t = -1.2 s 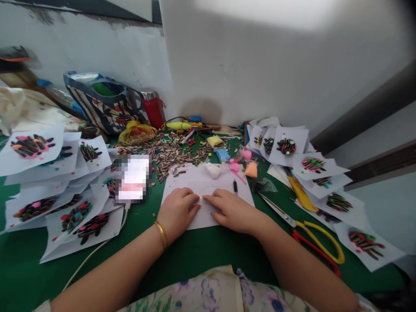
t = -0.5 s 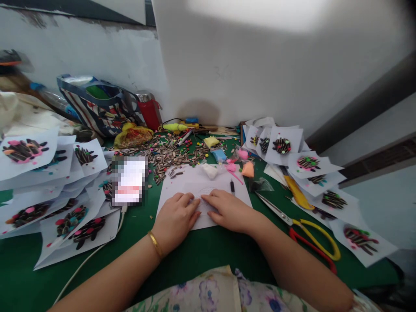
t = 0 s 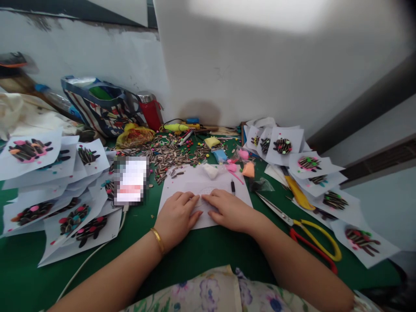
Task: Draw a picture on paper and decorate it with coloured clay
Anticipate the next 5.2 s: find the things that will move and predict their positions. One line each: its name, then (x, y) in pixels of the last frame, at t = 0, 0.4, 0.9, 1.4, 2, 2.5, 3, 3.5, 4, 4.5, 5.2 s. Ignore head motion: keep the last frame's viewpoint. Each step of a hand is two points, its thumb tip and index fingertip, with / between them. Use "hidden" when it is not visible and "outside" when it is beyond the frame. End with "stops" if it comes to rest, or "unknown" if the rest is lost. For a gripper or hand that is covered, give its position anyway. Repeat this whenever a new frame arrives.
small white paper with drawing: (204, 192) (204, 192) (204, 192) (204, 192) (204, 192) (204, 192) (204, 192) (204, 192) (204, 192) (203, 199) (201, 201)
pink clay sculpting tool: (237, 177) (237, 177) (237, 177) (237, 177) (232, 172) (234, 174) (200, 204) (199, 201) (206, 185) (221, 168) (213, 177)
left hand: (200, 211)/(202, 198) (198, 211)/(201, 202) (193, 208)/(196, 204) (194, 206)/(194, 205) (194, 213)/(197, 196) (193, 214)/(195, 194) (192, 214)/(189, 206) (190, 213)/(192, 205) (193, 210)/(196, 193) (186, 205)/(194, 189) (189, 193)/(193, 194)
right hand: (210, 213)/(201, 199) (210, 214)/(198, 200) (209, 218)/(196, 205) (209, 219)/(196, 206) (235, 176)/(236, 177) (241, 182)/(241, 179) (213, 206)/(210, 206) (212, 205)/(200, 203) (215, 200)/(204, 195) (223, 187)/(217, 177) (219, 189)/(208, 185)

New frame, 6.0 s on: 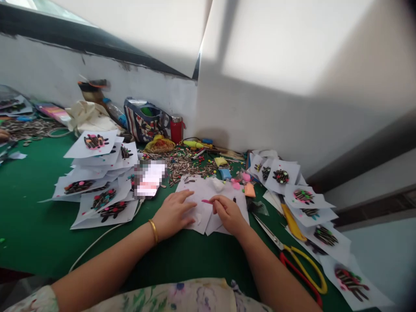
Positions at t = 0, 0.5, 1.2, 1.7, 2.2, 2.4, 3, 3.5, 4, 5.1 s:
small white paper with drawing: (200, 209) (198, 200) (199, 199) (199, 199) (199, 199) (199, 199) (199, 199) (199, 199) (197, 199) (200, 199)
pink clay sculpting tool: (208, 201) (212, 210) (217, 206) (207, 214) (204, 217) (204, 217) (212, 217) (213, 214) (225, 209) (231, 198)
left hand: (192, 220)/(197, 206) (193, 216)/(197, 200) (194, 217)/(197, 202) (194, 217)/(196, 202) (194, 216)/(196, 202) (194, 216)/(197, 202) (194, 216)/(196, 202) (197, 211)/(196, 213) (200, 219)/(204, 216) (188, 207)/(191, 207)
right hand: (216, 202)/(209, 203) (212, 206)/(211, 209) (216, 206)/(212, 205) (209, 217)/(204, 217) (209, 221)/(204, 221) (209, 223)/(203, 222) (213, 220)/(208, 220) (214, 215)/(207, 215) (228, 203)/(220, 196) (209, 213)/(208, 215)

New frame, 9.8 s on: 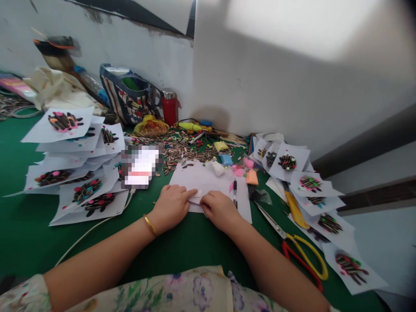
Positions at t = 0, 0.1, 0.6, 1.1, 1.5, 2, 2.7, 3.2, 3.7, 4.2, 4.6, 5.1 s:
right hand: (203, 204)/(201, 206) (203, 204)/(201, 206) (203, 204)/(200, 204) (204, 203)/(196, 200) (202, 203)/(194, 200) (207, 201)/(203, 205) (206, 201)/(199, 199) (204, 201)/(197, 200) (201, 202)/(194, 199) (203, 201)/(199, 203) stops

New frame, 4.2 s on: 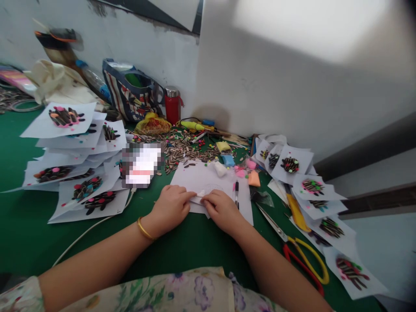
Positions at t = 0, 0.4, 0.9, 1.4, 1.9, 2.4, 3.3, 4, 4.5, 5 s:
small white paper with drawing: (201, 189) (203, 189) (207, 189) (219, 191) (214, 185) (211, 185) (218, 188) stops
plastic bag of black clay: (262, 198) (262, 198) (262, 198) (262, 198) (262, 198) (262, 198) (267, 189) (234, 179) (221, 181) (219, 186)
left hand: (187, 201)/(196, 196) (189, 204)/(200, 197) (190, 199)/(200, 193) (204, 181)/(203, 180) (198, 181)/(195, 180) (188, 176)/(192, 175) (189, 177)/(191, 176) (189, 173)/(191, 171) (193, 174)/(195, 168) (206, 188)/(203, 185)
right hand: (205, 201)/(200, 203) (205, 201)/(202, 206) (205, 201)/(203, 206) (206, 203)/(202, 206) (215, 193)/(210, 192) (215, 197)/(211, 186) (248, 190)/(242, 180) (235, 186)/(233, 173) (228, 182)/(226, 175) (216, 196)/(222, 176)

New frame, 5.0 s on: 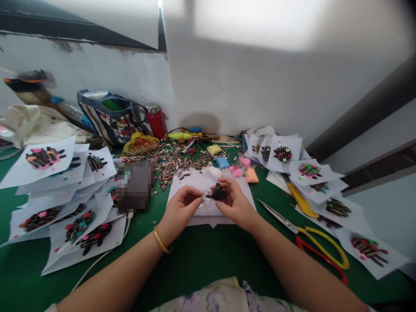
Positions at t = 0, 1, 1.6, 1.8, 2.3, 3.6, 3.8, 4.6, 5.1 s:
plastic bag of black clay: (217, 193) (217, 201) (217, 202) (217, 202) (218, 199) (223, 192) stops
left hand: (203, 199)/(200, 196) (203, 202)/(206, 200) (205, 204)/(207, 204) (204, 202)/(204, 205) (201, 199)/(201, 202) (197, 194)/(193, 197) (194, 191)/(192, 199) (197, 195)/(195, 198) (202, 201)/(204, 199)
right hand: (215, 205)/(218, 182) (211, 205)/(212, 197) (211, 205)/(211, 198) (211, 205)/(211, 197) (213, 201)/(212, 192) (220, 190)/(217, 184) stops

